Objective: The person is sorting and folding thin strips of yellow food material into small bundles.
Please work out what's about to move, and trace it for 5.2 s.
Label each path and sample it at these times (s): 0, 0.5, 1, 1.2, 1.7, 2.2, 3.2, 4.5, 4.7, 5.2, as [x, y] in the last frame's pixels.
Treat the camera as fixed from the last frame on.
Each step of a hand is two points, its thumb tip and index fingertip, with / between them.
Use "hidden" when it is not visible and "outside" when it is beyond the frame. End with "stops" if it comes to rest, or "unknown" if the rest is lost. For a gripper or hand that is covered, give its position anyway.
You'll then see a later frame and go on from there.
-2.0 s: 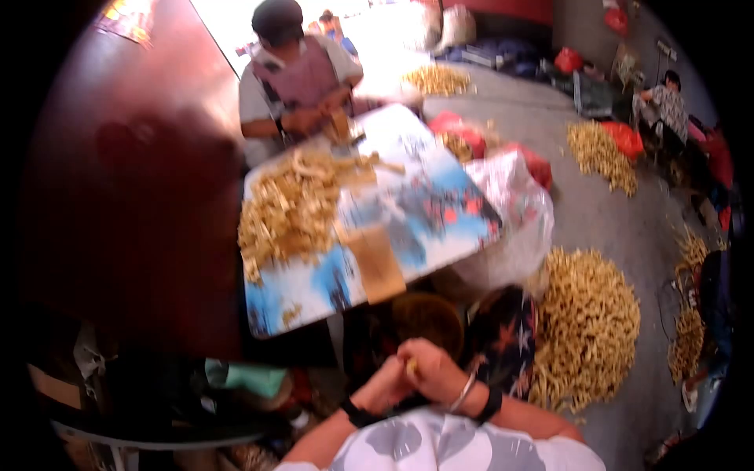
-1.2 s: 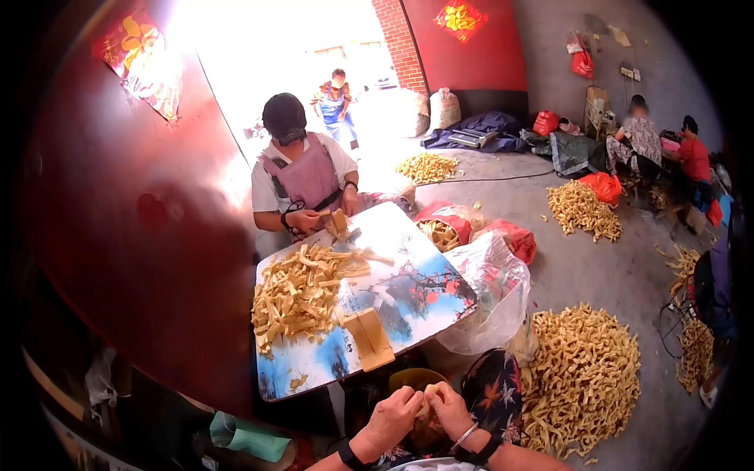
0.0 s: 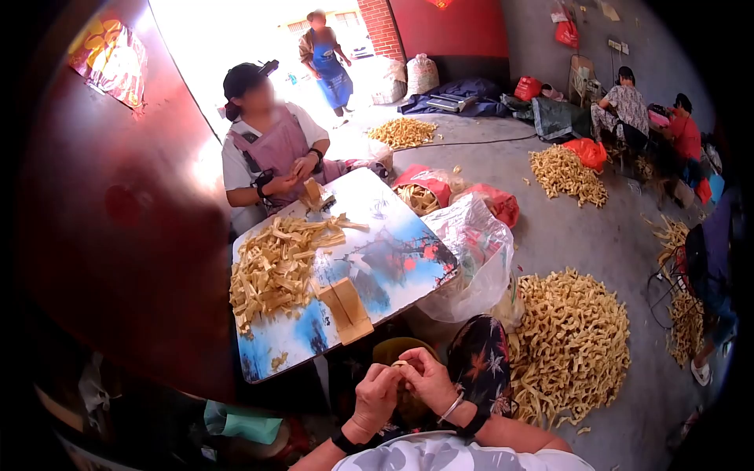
long yellow tofu skin strip: [399, 367] [388, 355] [389, 360] [389, 363] [340, 319] [341, 356] [385, 407] [386, 369] [385, 363] [371, 363]
left hand: [398, 375]/[399, 373] [387, 362]/[389, 352] [383, 377]/[388, 375] [378, 377]/[384, 383] [330, 325]/[332, 327] [325, 303]/[329, 306] [389, 381]/[397, 385] [376, 364]/[379, 353] [378, 368]/[379, 366] [375, 369]/[376, 358]
right hand: [400, 367]/[401, 358] [402, 372]/[404, 366] [386, 367]/[394, 361] [378, 368]/[383, 367] [351, 306]/[356, 309] [360, 299]/[363, 296] [379, 403]/[376, 395] [395, 360]/[385, 369] [388, 358]/[385, 363] [383, 376]/[388, 374]

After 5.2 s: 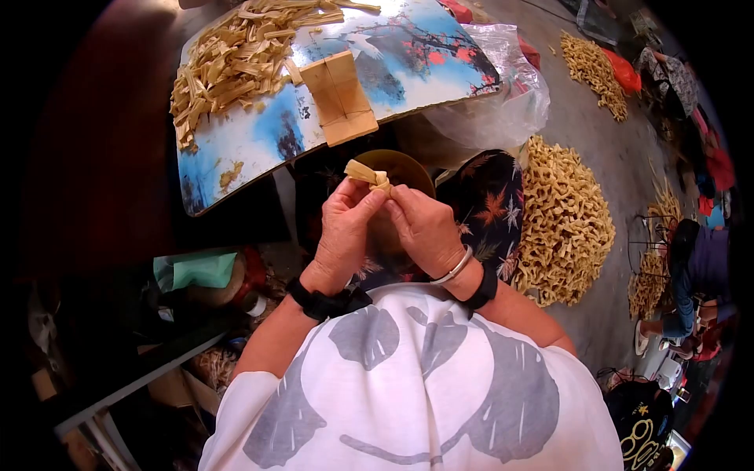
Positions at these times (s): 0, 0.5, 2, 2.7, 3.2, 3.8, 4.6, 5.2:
long yellow tofu skin strip: [373, 179] [386, 177] [341, 156] [381, 169] [386, 236] [407, 208] [397, 182] [378, 183]
left hand: [380, 188]/[379, 172] [382, 207]/[386, 210] [346, 128]/[350, 127] [384, 185]/[393, 180] [401, 207]/[410, 205] [397, 203]/[410, 191] [393, 195]/[390, 190] [380, 194]/[379, 178]
right hand: [391, 201]/[397, 199] [379, 187]/[389, 183] [369, 122]/[368, 130] [377, 184]/[385, 169] [391, 242]/[393, 239] [413, 183]/[410, 191] [400, 182]/[390, 188] [397, 195]/[405, 192]

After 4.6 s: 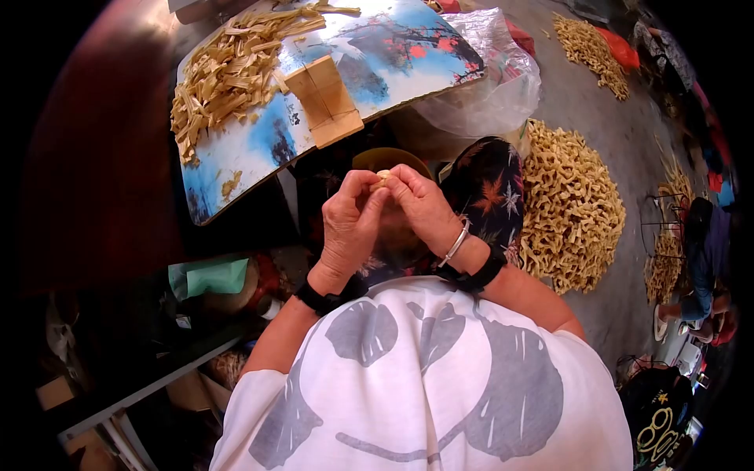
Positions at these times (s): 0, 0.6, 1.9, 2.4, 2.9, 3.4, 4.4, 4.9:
long yellow tofu skin strip: [384, 177] [367, 179] [366, 212] [357, 168] [315, 124] [317, 178] [381, 215] [408, 198]
left hand: [381, 189]/[377, 185] [369, 190]/[368, 175] [362, 187]/[361, 188] [361, 187]/[350, 170] [305, 92]/[309, 95] [283, 109]/[291, 111] [388, 212]/[397, 215] [397, 206]/[410, 180]
right hand: [386, 177]/[378, 183] [385, 189]/[393, 186] [363, 207]/[365, 203] [367, 143]/[369, 157] [332, 74]/[341, 76] [358, 86]/[366, 87] [383, 210]/[386, 210] [411, 182]/[407, 185]

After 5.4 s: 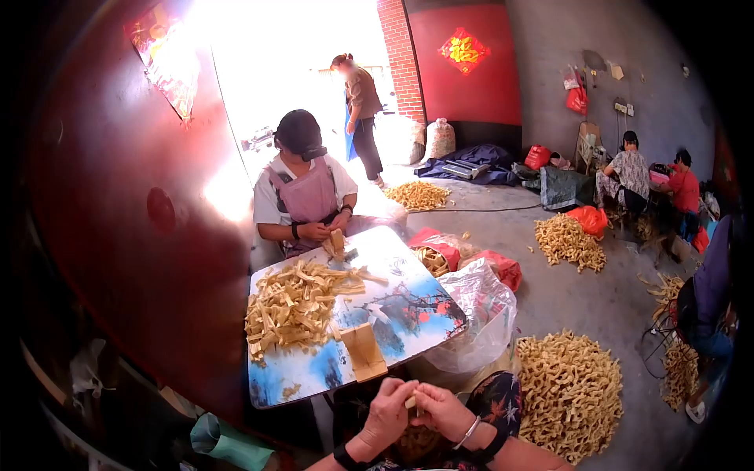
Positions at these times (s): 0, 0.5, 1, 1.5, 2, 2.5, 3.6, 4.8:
long yellow tofu skin strip: [411, 403] [379, 342] [380, 377] [386, 393] [377, 408] [357, 343] [393, 395] [405, 418]
left hand: [403, 398]/[417, 382] [375, 351]/[373, 338] [371, 385]/[375, 379] [387, 406]/[390, 403] [371, 411]/[375, 415] [349, 346]/[349, 347] [378, 407]/[389, 419] [399, 414]/[401, 413]
right hand: [415, 394]/[405, 393] [379, 342]/[382, 337] [391, 388]/[395, 390] [383, 391]/[384, 394] [385, 402]/[389, 402] [370, 333]/[374, 334] [390, 398]/[392, 396] [404, 410]/[399, 415]

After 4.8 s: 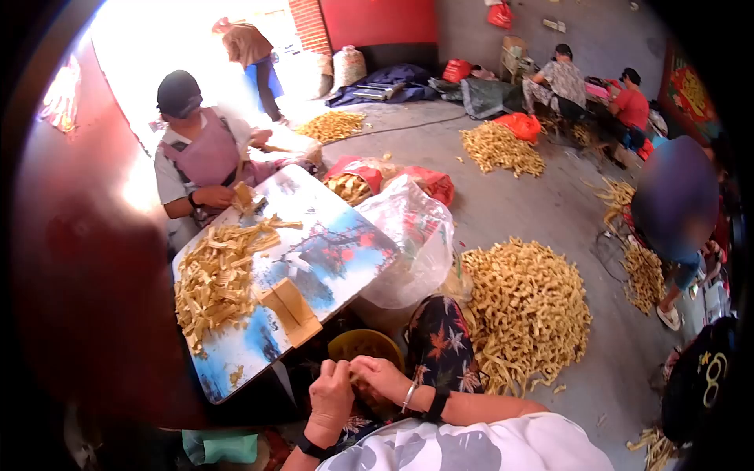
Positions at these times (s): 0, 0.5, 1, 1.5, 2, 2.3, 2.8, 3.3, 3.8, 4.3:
long yellow tofu skin strip: [355, 377] [345, 370] [331, 365] [341, 365] [328, 383] [322, 374] [302, 337] [279, 302] [278, 355] [334, 366]
left hand: [347, 375]/[348, 374] [337, 374]/[339, 372] [323, 367]/[323, 355] [339, 378]/[346, 376] [317, 390]/[325, 396] [315, 384]/[325, 385] [297, 356]/[304, 358] [268, 308]/[271, 311] [262, 330]/[271, 323] [326, 371]/[335, 375]
right hand: [352, 368]/[349, 374] [349, 365]/[347, 372] [349, 364]/[347, 361] [337, 359]/[338, 351] [330, 368]/[334, 363] [321, 356]/[325, 360] [300, 298]/[302, 311] [290, 288]/[296, 288] [312, 310]/[315, 309] [330, 360]/[324, 356]

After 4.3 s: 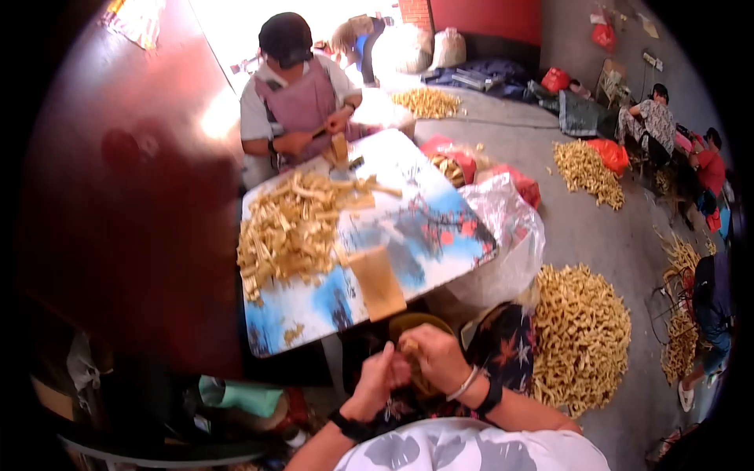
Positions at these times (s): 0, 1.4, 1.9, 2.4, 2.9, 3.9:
long yellow tofu skin strip: [409, 351] [455, 345] [438, 340] [415, 342] [414, 353] [383, 348]
left hand: [395, 353]/[403, 358] [451, 343]/[454, 329] [426, 333]/[427, 336] [419, 353]/[417, 341] [413, 360]/[409, 359] [379, 336]/[379, 336]
right hand: [412, 345]/[407, 339] [462, 336]/[450, 339] [451, 350]/[453, 350] [425, 345]/[427, 345] [414, 340]/[414, 347] [385, 346]/[392, 345]

